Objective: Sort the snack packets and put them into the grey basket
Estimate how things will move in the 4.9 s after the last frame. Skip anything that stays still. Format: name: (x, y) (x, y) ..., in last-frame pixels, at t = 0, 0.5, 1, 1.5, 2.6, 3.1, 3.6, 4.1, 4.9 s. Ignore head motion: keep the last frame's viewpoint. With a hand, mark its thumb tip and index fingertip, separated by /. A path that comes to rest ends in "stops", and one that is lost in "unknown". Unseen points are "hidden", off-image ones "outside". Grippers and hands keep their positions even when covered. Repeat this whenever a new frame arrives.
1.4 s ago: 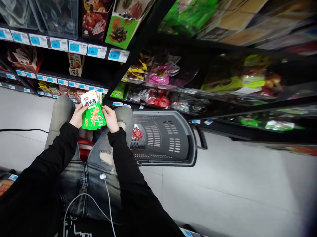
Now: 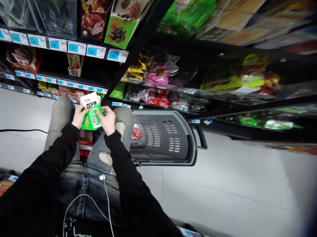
left hand: (91, 107)/(90, 103) (88, 107)/(82, 97) (91, 108)/(87, 102) (90, 107)/(95, 104) (94, 113)/(91, 108) (90, 110)/(91, 105) (95, 115)/(95, 108) (93, 107)/(92, 106) (92, 109)/(91, 107)
right hand: (96, 110)/(99, 110) (108, 107)/(110, 107) unknown

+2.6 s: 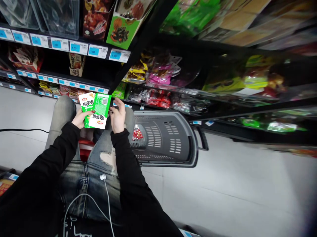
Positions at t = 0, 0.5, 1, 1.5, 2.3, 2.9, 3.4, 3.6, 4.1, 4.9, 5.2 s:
stack of green and white snack packets: (89, 110) (88, 108) (93, 112) (93, 112) (90, 111) (90, 110) (93, 111) (94, 113) (96, 112) (93, 113) (92, 112)
left hand: (96, 113)/(93, 108) (91, 109)/(92, 105) (96, 115)/(96, 108) (94, 107)/(94, 106) (93, 108)/(93, 107) (95, 110)/(92, 105) (95, 111)/(95, 107) (98, 113)/(96, 108) (96, 108)/(94, 106) (95, 110)/(93, 107) (95, 110)/(93, 108)

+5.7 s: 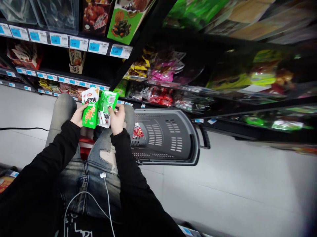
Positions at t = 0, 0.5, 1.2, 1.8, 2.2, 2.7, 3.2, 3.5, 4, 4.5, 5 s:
left hand: (90, 104)/(95, 104) (97, 107)/(96, 105) (92, 104)/(94, 105) (99, 110)/(96, 105) (99, 110)/(97, 105) (99, 109)/(96, 106) (94, 105)/(94, 104) (96, 108)/(96, 106) (94, 103)/(96, 103) (94, 105)/(93, 103) (97, 107)/(95, 104)
right hand: (110, 107)/(113, 106) (100, 110)/(101, 108) (112, 108)/(111, 107) (104, 109)/(109, 109) (104, 109)/(108, 110) (105, 109)/(107, 109) (118, 106)/(119, 108) (107, 108)/(106, 109) (96, 112)/(103, 106) (115, 107)/(117, 107) (109, 111)/(108, 107)

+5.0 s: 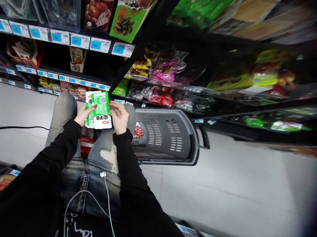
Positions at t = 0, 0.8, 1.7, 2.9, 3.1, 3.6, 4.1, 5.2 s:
stack of green and white snack packets: (93, 109) (94, 108) (97, 110) (94, 110) (94, 110) (98, 110) (99, 112) (99, 108)
right hand: (110, 110)/(109, 107) (113, 106)/(114, 108) (98, 112)/(101, 111) (114, 108)/(118, 101) (107, 116)/(111, 116) (101, 110)/(104, 114) (103, 111)/(108, 114) (103, 110)/(107, 114)

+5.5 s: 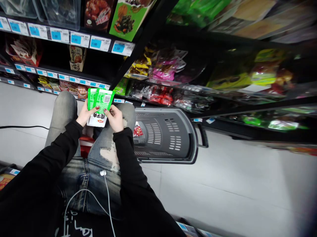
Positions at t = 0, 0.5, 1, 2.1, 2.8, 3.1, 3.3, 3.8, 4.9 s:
left hand: (100, 107)/(95, 97) (97, 104)/(95, 100) (97, 106)/(97, 103) (94, 105)/(98, 102) (100, 107)/(101, 105) (100, 107)/(100, 106) (99, 105)/(98, 104) (95, 102)/(95, 101) (101, 107)/(100, 104)
right hand: (103, 109)/(107, 113) (116, 105)/(117, 105) (117, 105)/(116, 106) (111, 109)/(109, 112) (100, 110)/(108, 103) (105, 108)/(112, 104) (110, 106)/(119, 99) (128, 105)/(126, 105) unknown

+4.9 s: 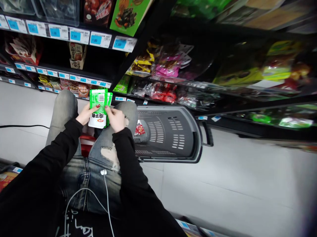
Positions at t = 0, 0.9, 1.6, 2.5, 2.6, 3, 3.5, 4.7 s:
stack of green and white snack packets: (99, 108) (98, 109) (94, 103) (98, 108) (97, 108) (93, 105) (93, 105) (97, 109)
left hand: (101, 106)/(100, 102) (100, 106)/(99, 102) (93, 101)/(91, 98) (99, 105)/(98, 100) (98, 104)/(97, 99) (92, 100)/(92, 97) stops

